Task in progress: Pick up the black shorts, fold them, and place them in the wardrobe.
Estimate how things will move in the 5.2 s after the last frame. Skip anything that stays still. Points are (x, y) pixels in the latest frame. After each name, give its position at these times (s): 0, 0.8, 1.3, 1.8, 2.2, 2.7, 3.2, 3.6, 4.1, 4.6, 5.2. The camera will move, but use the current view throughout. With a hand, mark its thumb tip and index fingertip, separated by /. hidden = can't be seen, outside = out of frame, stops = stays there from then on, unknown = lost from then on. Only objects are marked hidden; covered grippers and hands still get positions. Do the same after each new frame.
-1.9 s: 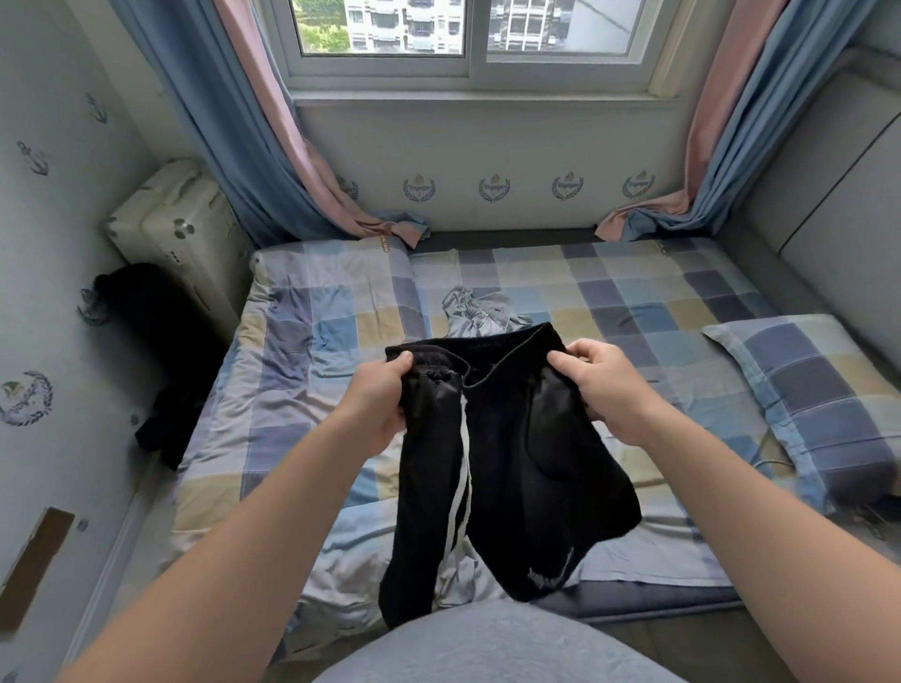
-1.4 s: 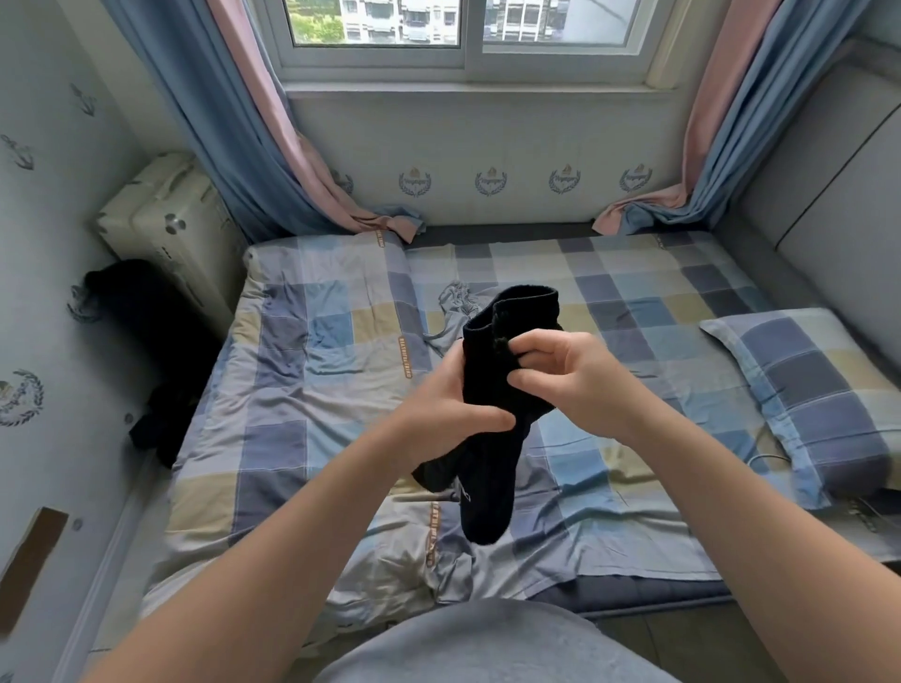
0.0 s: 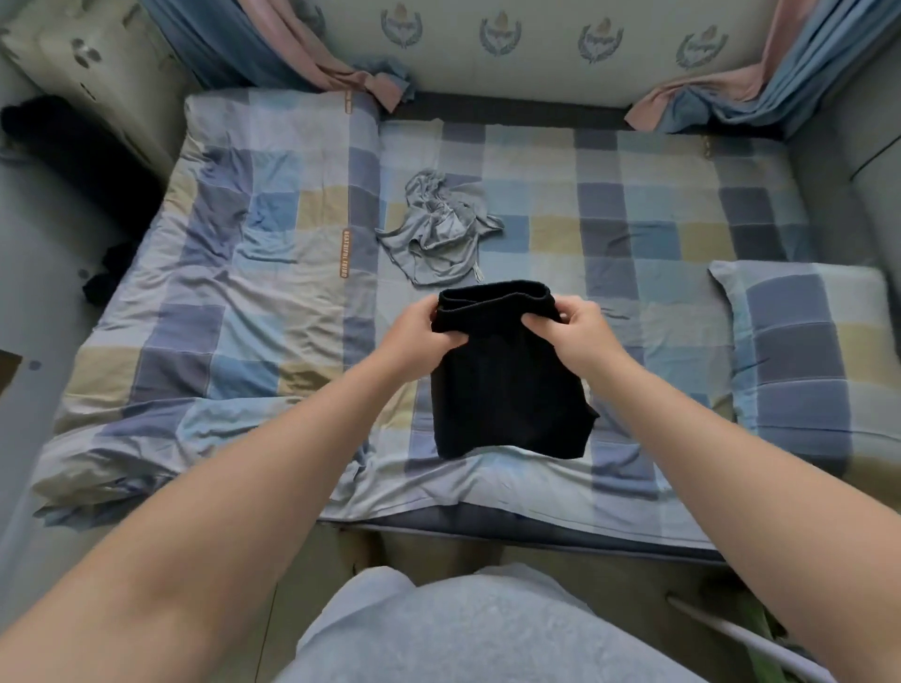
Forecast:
black shorts: (504, 377) (472, 321) (449, 452) (445, 480) (448, 469) (447, 466) (447, 468) (451, 513) (449, 522) outside outside
left hand: (461, 339)/(462, 311) (437, 348)/(444, 331) (400, 551)/(412, 540) (413, 546)/(413, 534) (435, 434)/(429, 427) (414, 468)/(377, 450) (426, 464)/(410, 463) (417, 496)/(407, 501) (417, 476)/(406, 476) (523, 607)/(515, 600) outside
right hand: (522, 317)/(514, 315) (510, 365)/(507, 348) (479, 575)/(454, 553) (461, 551)/(459, 542) (471, 436)/(480, 435) (481, 471)/(519, 462) (464, 478)/(473, 474) (480, 500)/(489, 503) (496, 538)/(505, 533) outside outside

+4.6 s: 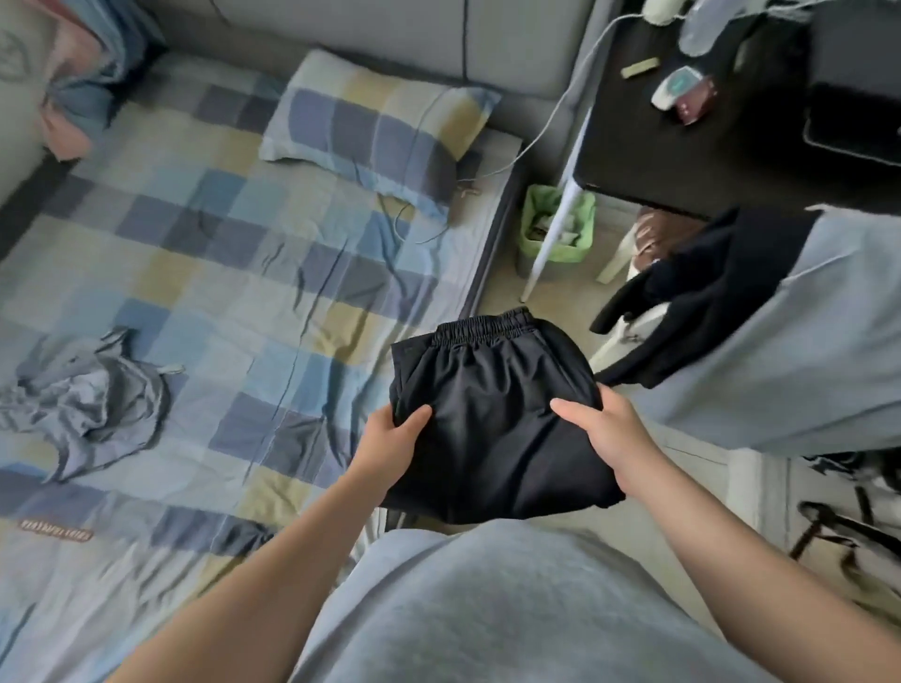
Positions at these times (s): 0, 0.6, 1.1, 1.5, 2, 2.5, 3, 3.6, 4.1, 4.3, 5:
black shorts: (496, 420) outside outside outside outside outside outside outside stops
left hand: (426, 403)/(421, 408) (867, 487)/(845, 483) outside outside outside outside outside outside outside outside outside
right hand: (553, 402)/(552, 388) outside outside outside outside outside outside outside outside outside outside

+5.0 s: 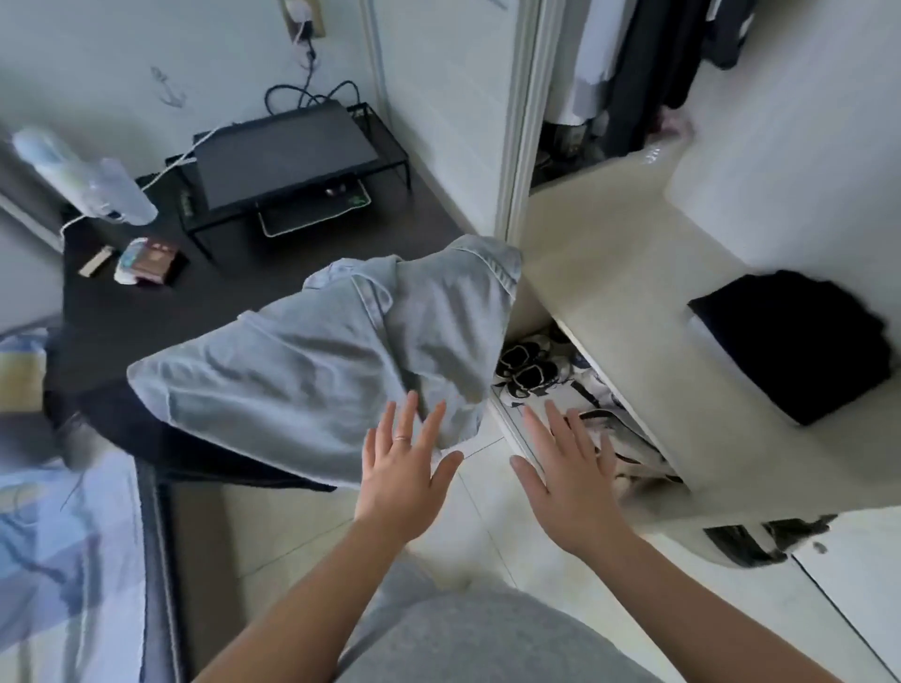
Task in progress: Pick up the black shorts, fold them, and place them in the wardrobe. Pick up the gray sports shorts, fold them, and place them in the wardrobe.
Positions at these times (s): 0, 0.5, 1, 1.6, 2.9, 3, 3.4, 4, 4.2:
left hand: (455, 449)/(438, 398) (180, 662)/(139, 606) outside outside outside outside outside outside outside
right hand: (520, 452)/(525, 405) (252, 619)/(245, 544) outside outside outside outside outside outside outside

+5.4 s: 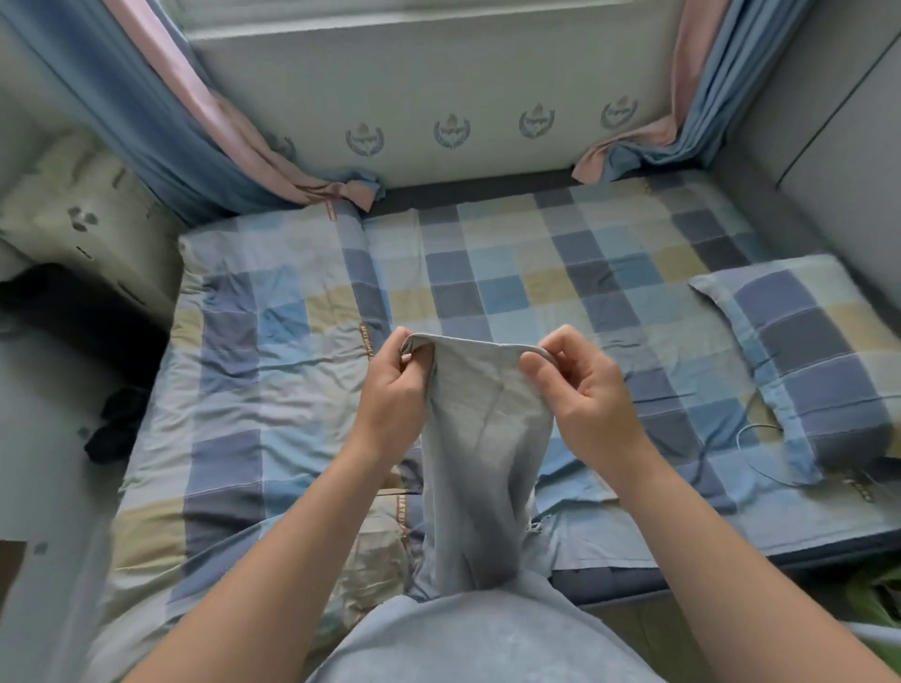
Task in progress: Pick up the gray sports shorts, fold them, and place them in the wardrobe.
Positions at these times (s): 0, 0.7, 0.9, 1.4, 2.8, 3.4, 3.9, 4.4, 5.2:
gray drawstring sports shorts: (479, 458) (298, 471) (291, 477) (359, 467) (277, 490) (337, 475) (351, 478) (243, 511) (319, 497)
left hand: (424, 349)/(426, 371) (223, 332)/(223, 361) (200, 333)/(211, 342) (339, 501)/(341, 453) (232, 392)/(252, 388) (297, 488)/(300, 477) (219, 442)/(238, 426) (229, 412)/(243, 388) (120, 478)/(141, 469)
right hand: (523, 356)/(542, 380) (396, 491)/(400, 500) (341, 443)/(364, 466) (271, 353)/(295, 376) (277, 438)/(302, 455) (268, 344)/(283, 380) (458, 420)/(460, 433) (239, 485)/(227, 453) (502, 444)/(484, 433)

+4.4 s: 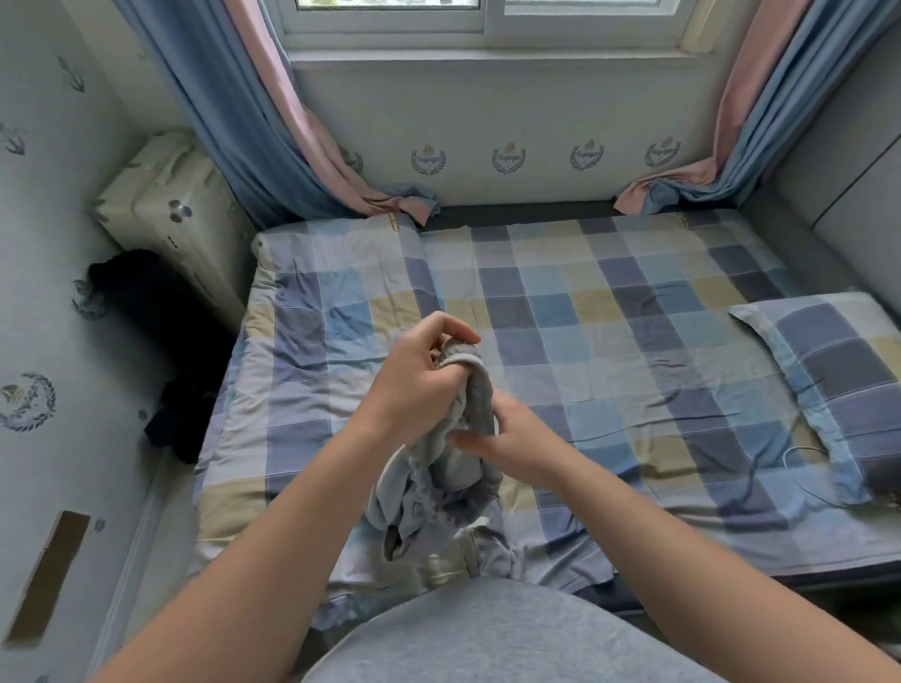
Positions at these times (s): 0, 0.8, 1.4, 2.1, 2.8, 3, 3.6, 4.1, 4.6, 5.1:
gray drawstring sports shorts: (439, 458) (454, 468) (466, 480) (465, 444) (467, 386) (470, 388) (457, 434) (467, 412) (430, 444) (389, 347)
left hand: (454, 364)/(475, 343) (286, 435)/(303, 428) (281, 458)/(300, 446) (293, 387)/(296, 368) (296, 306)/(292, 320) (307, 304)/(303, 337) (465, 365)/(468, 320) (464, 371)/(463, 337) (391, 373)/(400, 343) (323, 309)/(316, 280)
right hand: (446, 432)/(440, 403) (626, 428)/(607, 418) (653, 422)/(632, 423) (619, 383)/(619, 371) (639, 318)/(646, 333) (625, 314)/(635, 329) (484, 343)/(488, 348) (539, 339)/(554, 297) (489, 382)/(475, 376) (427, 303)/(437, 286)

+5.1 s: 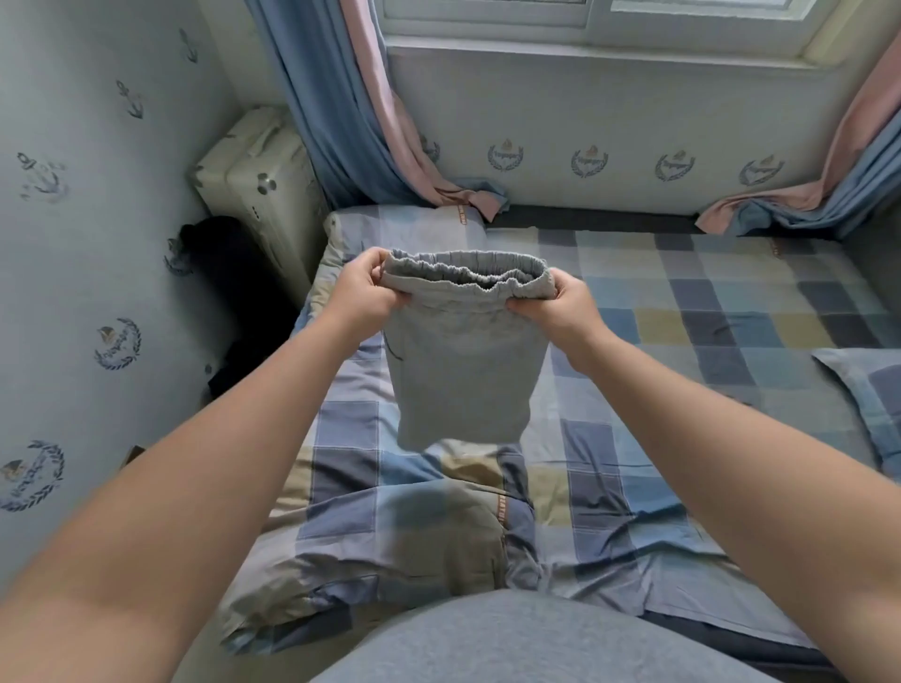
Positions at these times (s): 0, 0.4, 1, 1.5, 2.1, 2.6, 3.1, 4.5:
gray drawstring sports shorts: (465, 349) (446, 364) (439, 522) (441, 506) (438, 487) (437, 489) (450, 527) outside
left hand: (407, 303)/(406, 274) (387, 373)/(389, 351) (392, 649)/(394, 635) (399, 551)/(405, 541) (411, 454)/(389, 446) (413, 480)/(383, 478) (418, 524)/(408, 525) outside
right hand: (509, 310)/(520, 294) (486, 369)/(503, 358) (488, 623)/(497, 611) (486, 555)/(485, 540) (466, 440)/(484, 434) (465, 480)/(481, 486) (475, 508)/(484, 513) outside

